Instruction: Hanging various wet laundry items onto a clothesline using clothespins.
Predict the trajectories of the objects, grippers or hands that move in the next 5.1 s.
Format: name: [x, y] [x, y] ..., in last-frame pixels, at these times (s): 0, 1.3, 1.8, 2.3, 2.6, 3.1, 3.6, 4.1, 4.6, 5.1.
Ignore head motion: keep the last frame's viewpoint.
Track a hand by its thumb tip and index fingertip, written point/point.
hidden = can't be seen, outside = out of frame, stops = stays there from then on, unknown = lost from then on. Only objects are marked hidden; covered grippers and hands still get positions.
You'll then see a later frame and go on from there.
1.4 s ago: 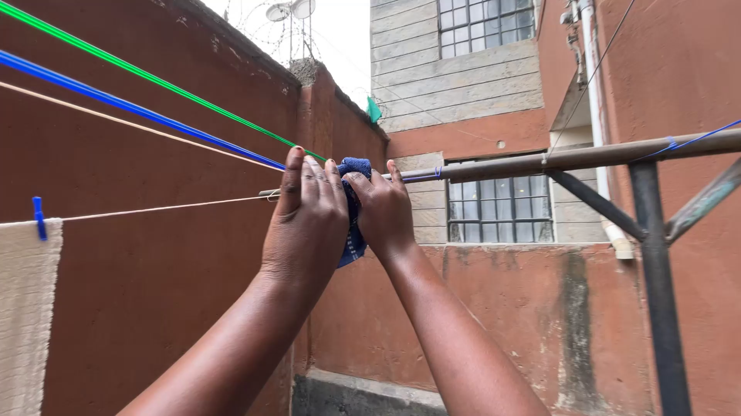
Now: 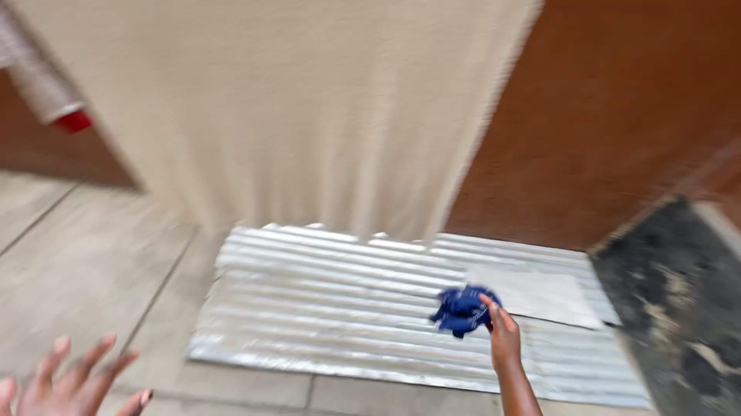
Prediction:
navy cloth with white stitching: [463, 310] hidden outside outside outside outside outside outside outside outside

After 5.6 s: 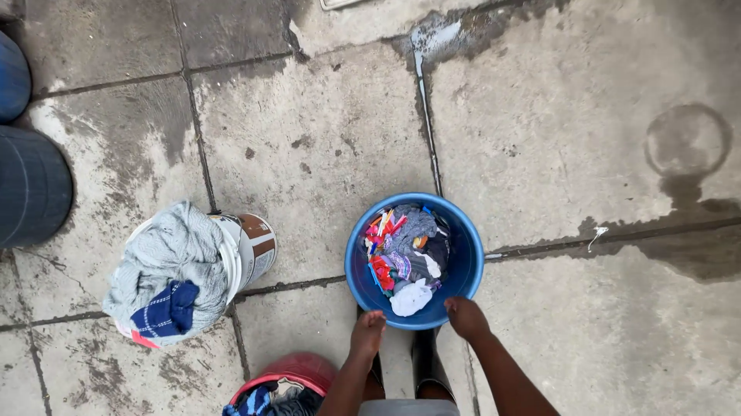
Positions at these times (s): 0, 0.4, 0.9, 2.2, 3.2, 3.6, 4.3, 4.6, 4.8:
white Minions T-shirt: [411, 297] [411, 297] [411, 297] [413, 280] [381, 318] [385, 320] [386, 306] [379, 303] [371, 330]
heather gray lettered T-shirt: [412, 233] [412, 233] [412, 233] [412, 233] [412, 233] [412, 233] [424, 207] [423, 238] [424, 291]
black clothespin: hidden hidden hidden hidden hidden hidden hidden [471, 289] [478, 321]
red and pink clothespins: hidden hidden [388, 266] [362, 242] [359, 271] [360, 274] [355, 277] [351, 289] [363, 306]
left hand: [385, 313]/[386, 308] [394, 267]/[394, 264] [392, 267]/[393, 264] [371, 241]/[371, 248] [382, 272]/[381, 261] [381, 274]/[380, 264] [373, 271]/[380, 274] [376, 291]/[376, 287] [392, 321]/[388, 285]
right hand: [446, 302]/[445, 301] [403, 222]/[400, 210] [415, 225]/[412, 219] [405, 281]/[427, 264] [435, 195]/[439, 176] [435, 196]/[444, 196] [437, 228]/[441, 229] [452, 298]/[463, 293] [446, 333]/[463, 328]

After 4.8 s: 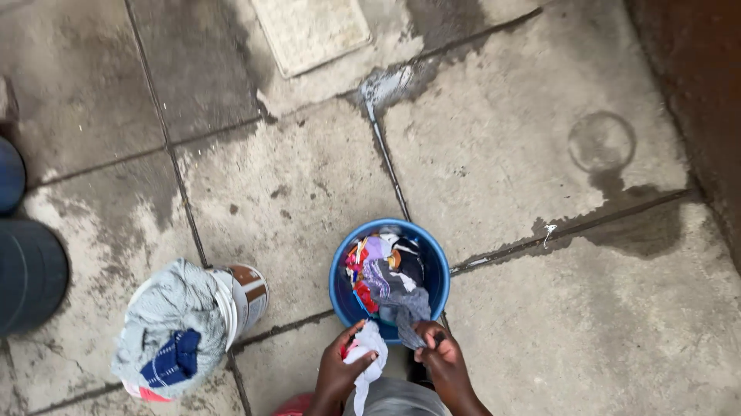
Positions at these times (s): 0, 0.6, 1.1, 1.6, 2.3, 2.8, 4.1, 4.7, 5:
white Minions T-shirt: [367, 361] [375, 398] outside outside outside outside hidden hidden hidden
black clothespin: [439, 337] outside hidden hidden hidden hidden hidden hidden hidden
red and pink clothespins: [348, 347] hidden hidden hidden hidden outside hidden hidden hidden
left hand: [374, 354]/[366, 323] outside/[420, 355] outside outside unknown
right hand: [417, 353]/[428, 346] outside unknown

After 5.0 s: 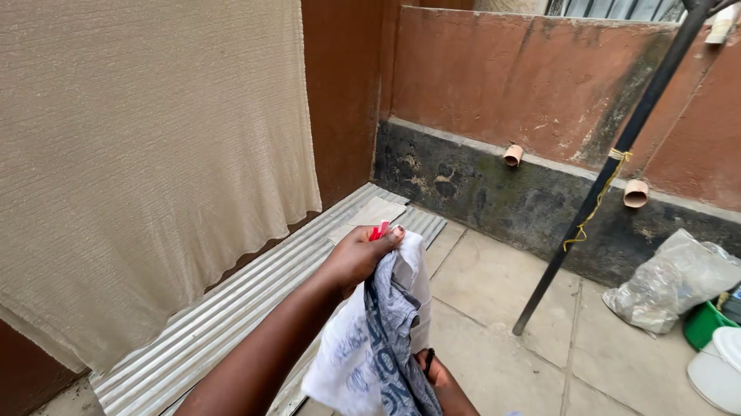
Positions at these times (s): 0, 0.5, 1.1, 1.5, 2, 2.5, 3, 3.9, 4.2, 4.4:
white Minions T-shirt: [361, 341] [393, 235] [419, 203] [406, 194] [369, 129] [322, 41] [283, 13] [285, 12] [288, 24] [285, 37]
heather gray lettered T-shirt: [397, 341] [344, 243] [353, 213] [358, 209] [339, 135] [282, 77] [243, 28] [286, 32] [286, 35] [282, 44]
black clothespin: [428, 359] [463, 253] [469, 170] [472, 128] [456, 49] outside outside outside outside hidden
red and pink clothespins: [379, 232] [350, 174] [349, 159] [331, 161] [309, 64] outside outside outside outside outside
left hand: [401, 232]/[405, 250] [363, 172]/[360, 189] [359, 158]/[354, 171] [345, 159]/[342, 173] [320, 56]/[324, 67] outside outside outside outside outside
right hand: [415, 364]/[421, 354] [448, 254]/[454, 254] [480, 149]/[488, 149] [462, 132]/[468, 129] [440, 47]/[450, 49] outside outside outside outside outside

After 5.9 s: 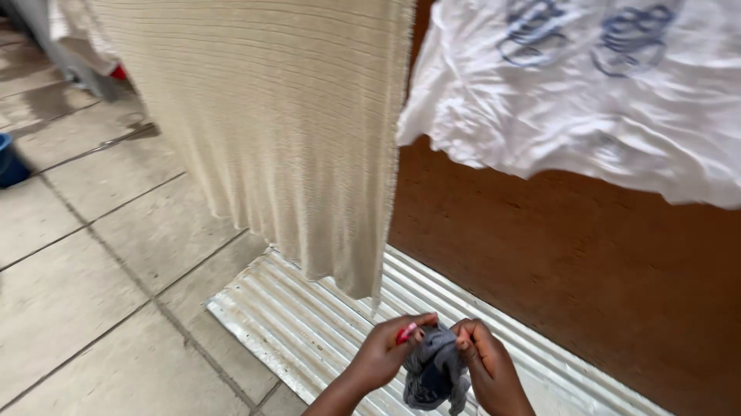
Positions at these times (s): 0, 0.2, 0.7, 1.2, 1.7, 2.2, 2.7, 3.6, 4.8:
heather gray lettered T-shirt: [435, 367] [387, 342] [245, 333] [120, 323] [40, 287] [3, 233] outside outside outside
red and pink clothespins: [405, 334] [355, 326] [160, 315] outside outside outside outside outside hidden
left hand: [420, 326]/[430, 314] [370, 330]/[374, 300] [178, 316]/[164, 312] outside outside/[7, 319] outside outside outside outside
right hand: [460, 334]/[459, 342] [404, 307]/[399, 315] [252, 322]/[259, 299] [146, 325]/[162, 313] outside outside outside outside outside

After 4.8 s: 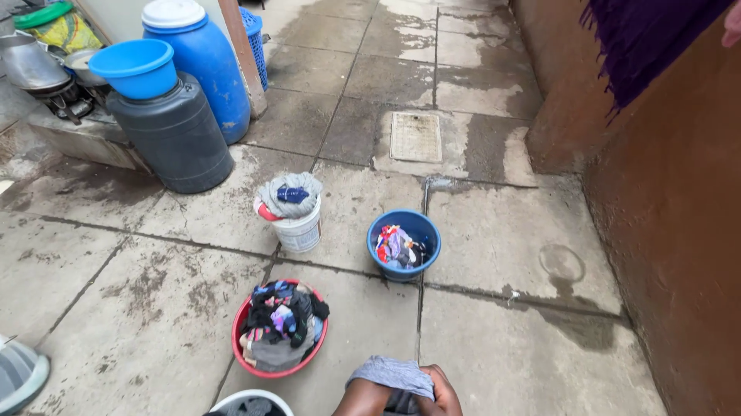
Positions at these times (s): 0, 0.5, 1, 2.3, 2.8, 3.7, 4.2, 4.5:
heather gray lettered T-shirt: [394, 381] [439, 294] [442, 268] [415, 266] [415, 266] [415, 266] hidden hidden
red and pink clothespins: hidden [372, 298] [381, 275] [387, 274] [409, 264] [502, 295] outside outside
dark gray shorts with striped waistband: hidden [401, 273] [401, 273] [399, 258] [433, 289] [613, 373] outside outside
small purple patterned garment: hidden [391, 261] [391, 261] [388, 250] [424, 244] [533, 275] outside outside
left hand: [411, 378]/[402, 375] [381, 291]/[386, 294] [387, 274]/[390, 279] [396, 278]/[390, 276] [424, 268]/[417, 260] [514, 316]/[515, 311] outside outside
right hand: [409, 386]/[406, 371] [457, 271]/[462, 263] [457, 268]/[464, 267] [413, 301]/[411, 308] [430, 295]/[430, 294] [600, 389]/[612, 390] outside outside

